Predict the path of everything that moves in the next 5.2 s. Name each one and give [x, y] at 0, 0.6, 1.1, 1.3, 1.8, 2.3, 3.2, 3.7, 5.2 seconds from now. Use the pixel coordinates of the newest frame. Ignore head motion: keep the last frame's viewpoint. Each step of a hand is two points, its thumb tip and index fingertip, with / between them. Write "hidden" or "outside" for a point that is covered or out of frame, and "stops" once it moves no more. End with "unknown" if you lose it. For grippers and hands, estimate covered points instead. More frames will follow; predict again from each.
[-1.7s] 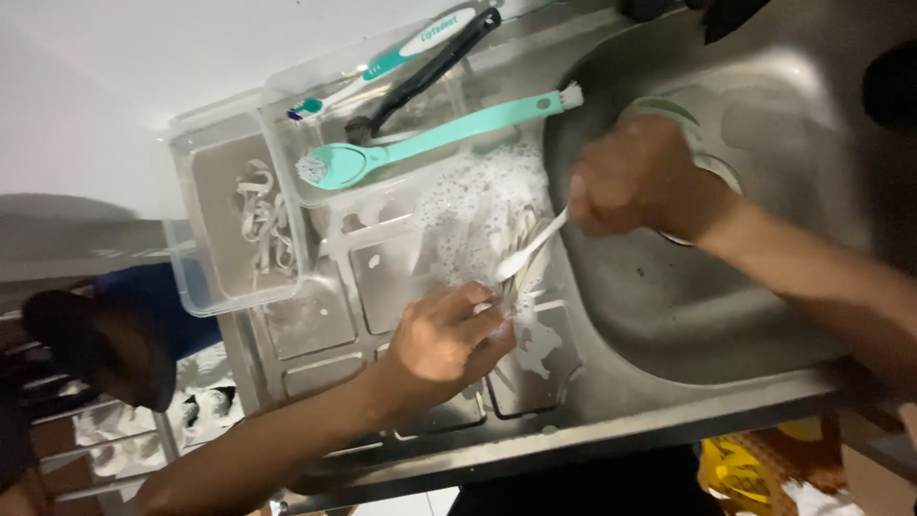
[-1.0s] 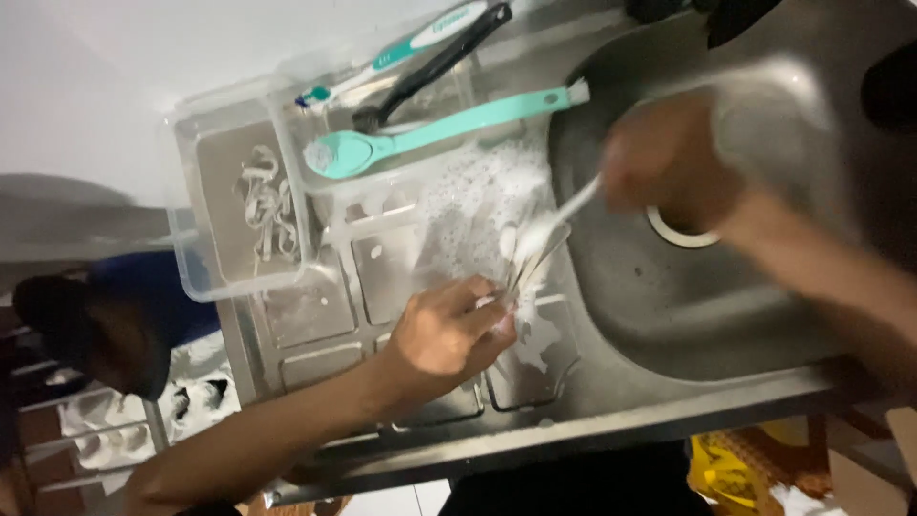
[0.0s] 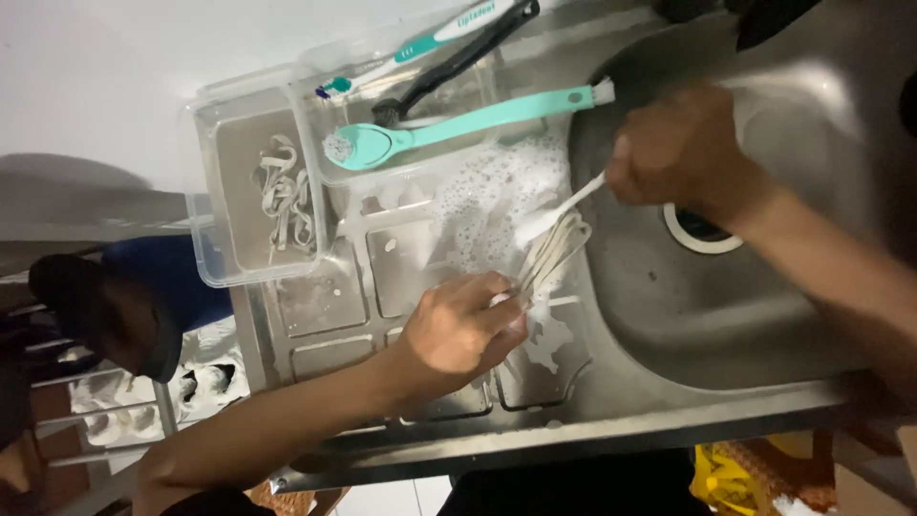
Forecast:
white toothbrush with green grip: [598, 182] [589, 203] [628, 155] [590, 202] [651, 130] [602, 175] [578, 193] [648, 116] [583, 191]
folded white shoelace bundle: [540, 265] [546, 268] [537, 250] [532, 244] [522, 234] [529, 238] [530, 246] [532, 251] [544, 267]
left hand: [525, 317]/[514, 311] [521, 315]/[518, 306] [488, 269]/[493, 278] [484, 263]/[497, 264] [498, 278]/[507, 272] [511, 288]/[508, 288] [512, 296]/[510, 296] [510, 307]/[510, 309] [530, 324]/[530, 308]
right hand: [622, 142]/[651, 163] [623, 158]/[635, 190] [660, 106]/[686, 139] [627, 167]/[641, 189] [673, 91]/[707, 127] [647, 163]/[653, 182] [607, 150]/[626, 171] [683, 88]/[695, 129] [621, 150]/[636, 181]

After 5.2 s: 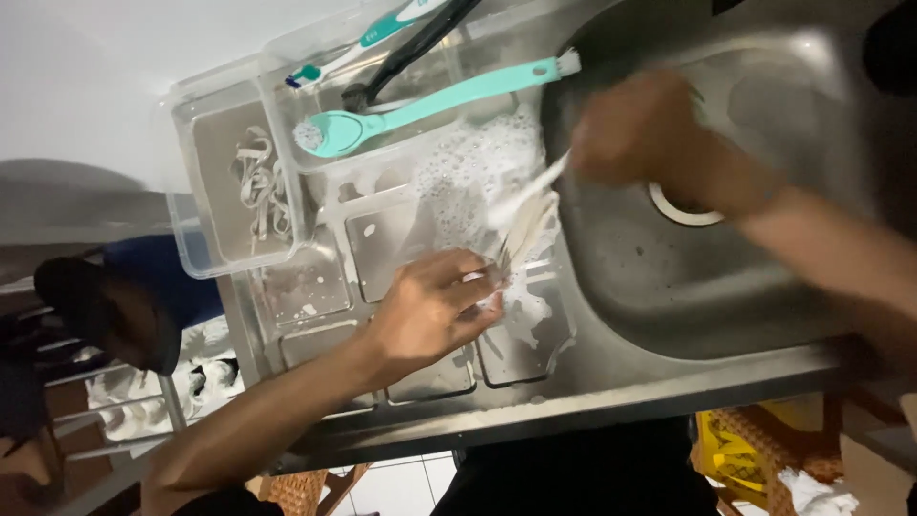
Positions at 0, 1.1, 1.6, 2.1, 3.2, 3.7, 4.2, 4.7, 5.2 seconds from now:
white toothbrush with green grip: [560, 166] [601, 149] [580, 190] [561, 197] [633, 97] [619, 97] [587, 102] [532, 209] [564, 192]
folded white shoelace bundle: [517, 242] [518, 243] [518, 239] [490, 228] [497, 245] [507, 259] [513, 223] [489, 210] [483, 214]
left hand: [506, 300]/[505, 284] [501, 299]/[501, 284] [504, 304]/[500, 289] [462, 274]/[457, 270] [495, 317]/[487, 308] [457, 270]/[551, 244] [486, 234]/[480, 249] [473, 229]/[467, 230] [472, 262]/[469, 251]
right hand: [596, 122]/[612, 153] [634, 114]/[648, 145] [595, 147]/[621, 168] [578, 155]/[611, 178] [659, 70]/[678, 107] [633, 64]/[662, 126] [612, 82]/[630, 147] [555, 228]/[564, 275] [573, 204]/[589, 202]

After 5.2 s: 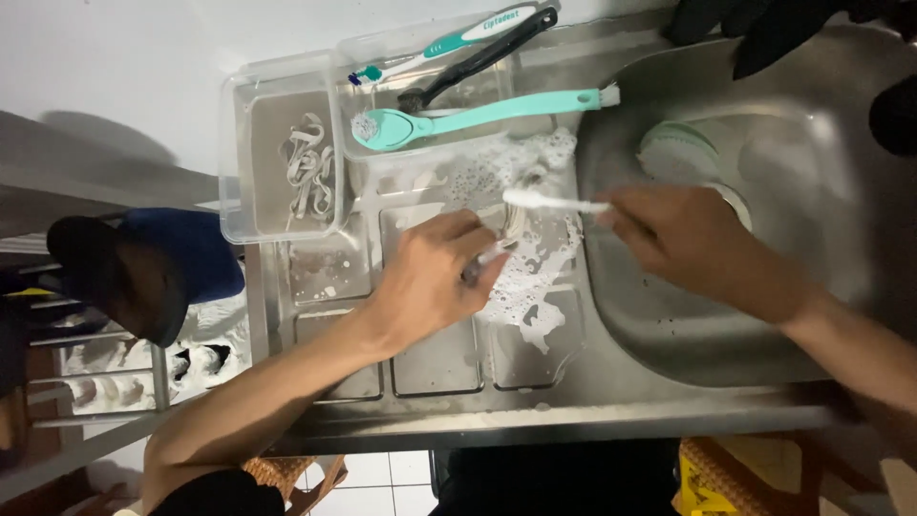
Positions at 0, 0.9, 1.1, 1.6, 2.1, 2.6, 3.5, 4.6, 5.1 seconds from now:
white toothbrush with green grip: [592, 208] [578, 271] [591, 253] [578, 265] [609, 232] [626, 195] [595, 232] [623, 190] [612, 201]
folded white shoelace bundle: [516, 218] [532, 222] [535, 217] [527, 216] [533, 220] [531, 215] [531, 220] [529, 204] [526, 209]
left hand: [500, 260]/[497, 250] [518, 269]/[510, 267] [517, 269]/[507, 262] [519, 267]/[517, 255] [515, 255]/[511, 258] [507, 249]/[502, 262] [516, 260]/[509, 256] [514, 253]/[516, 242] [512, 261]/[512, 252]
right hand: [599, 219]/[613, 220] [645, 293]/[584, 255] [656, 273]/[601, 237] [621, 272]/[578, 245] [643, 256]/[627, 240] [654, 200]/[629, 176] [627, 243]/[601, 223] [659, 196]/[636, 174] [650, 222]/[622, 186]

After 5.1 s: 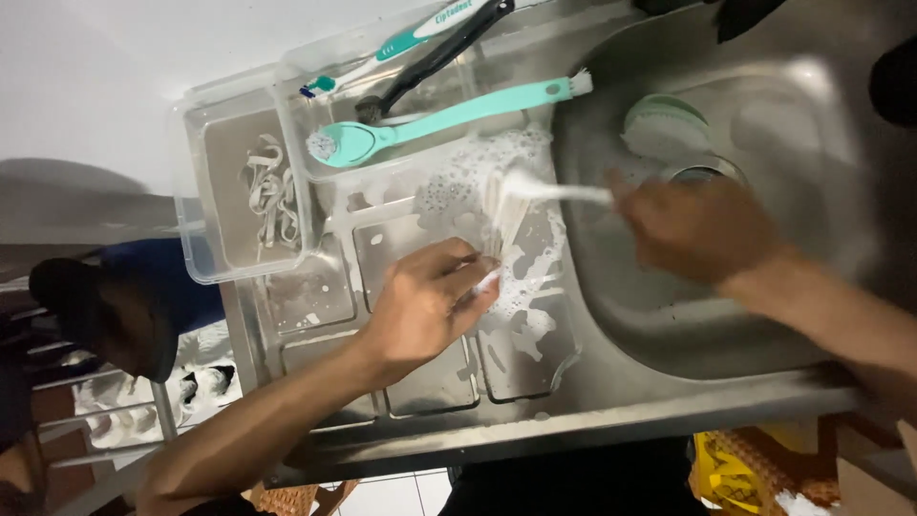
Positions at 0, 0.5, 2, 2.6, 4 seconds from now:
white toothbrush with green grip: [599, 195] [583, 239] [573, 252] [605, 196] [594, 210]
folded white shoelace bundle: [504, 221] [505, 218] [527, 236] [525, 241] [513, 233]
left hand: [495, 277]/[494, 268] [498, 279]/[494, 267] [511, 298]/[506, 279] [505, 295]/[499, 280] [500, 280]/[489, 273]
right hand: [641, 214]/[608, 178] [633, 242]/[589, 221] [606, 244]/[570, 234] [629, 204]/[613, 176] [646, 229]/[611, 206]

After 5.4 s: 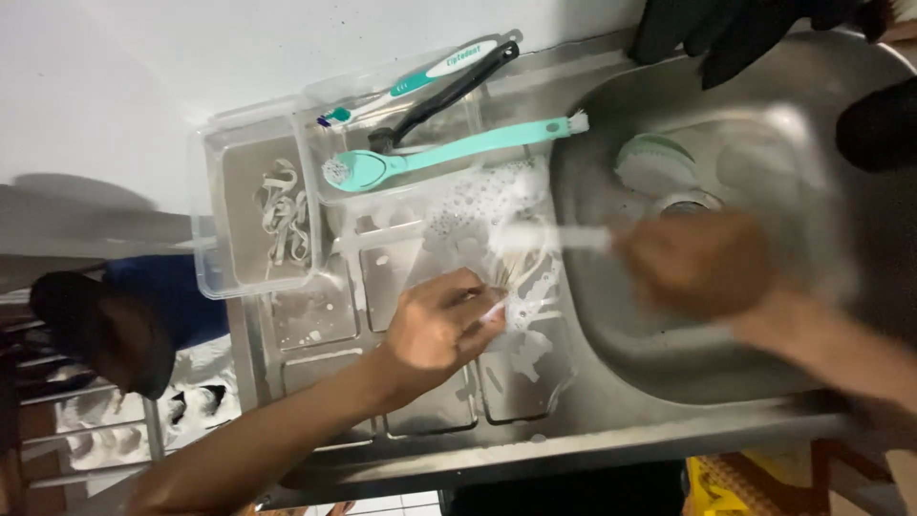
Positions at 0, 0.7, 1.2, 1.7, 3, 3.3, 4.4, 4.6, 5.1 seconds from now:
white toothbrush with green grip: [596, 238] [596, 231] [593, 230] [603, 238] [593, 225] [572, 242] [579, 259] [585, 258] [576, 263]
folded white shoelace bundle: [517, 264] [524, 266] [525, 264] [526, 272] [506, 243] [510, 219] [512, 224] [515, 228] [515, 236]
left hand: [508, 314]/[502, 297] [512, 315]/[501, 311] [514, 314]/[506, 298] [522, 320]/[511, 321] [485, 280]/[482, 280] [478, 260]/[477, 254] [506, 280]/[505, 273] [507, 289]/[505, 279] [508, 293]/[507, 285]
right hand: [631, 234]/[629, 252] [633, 226]/[605, 219] [620, 231]/[625, 229] [620, 247]/[642, 254] [609, 241]/[600, 226] [596, 259]/[575, 245] [587, 260]/[598, 288] [595, 259]/[649, 279] [587, 267]/[625, 300]

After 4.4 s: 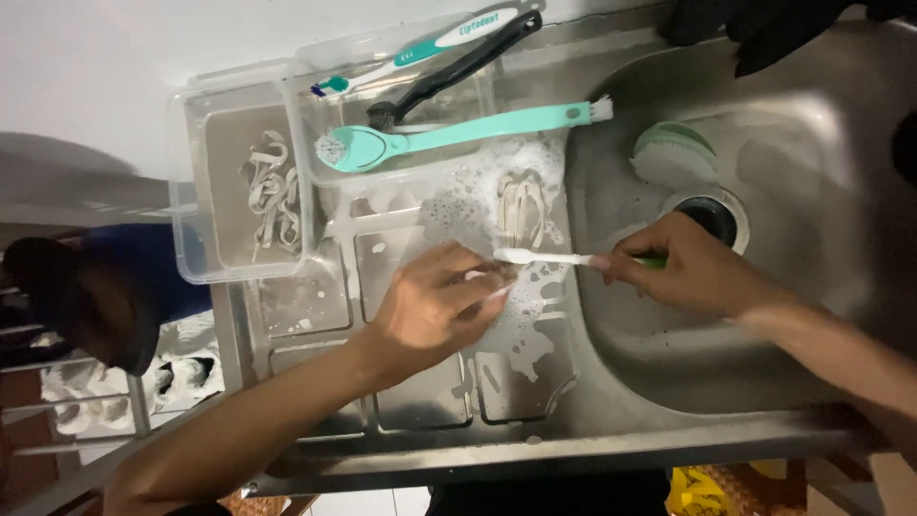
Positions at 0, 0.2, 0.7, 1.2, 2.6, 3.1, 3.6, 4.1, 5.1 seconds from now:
white toothbrush with green grip: [586, 261] [592, 260] [583, 266] [605, 231] [600, 254] [614, 216] [586, 278] [602, 225] [631, 220]
folded white shoelace bundle: [519, 225] [522, 230] [521, 237] [531, 260] [537, 243] [538, 256] [540, 248] [536, 259] [535, 254]
left hand: [509, 285]/[509, 279] [510, 295]/[509, 285] [511, 299]/[510, 291] [515, 310]/[510, 301] [511, 296]/[510, 289] [516, 312]/[520, 296] [517, 300]/[513, 295] [513, 303]/[511, 301] [511, 305]/[509, 302]
right hand: [594, 264]/[604, 293] [603, 262]/[658, 286] [594, 271]/[632, 307] [636, 246]/[665, 280] [608, 261]/[655, 277] [632, 219]/[679, 268] [598, 289]/[653, 291] [611, 229]/[676, 273] [637, 236]/[687, 236]

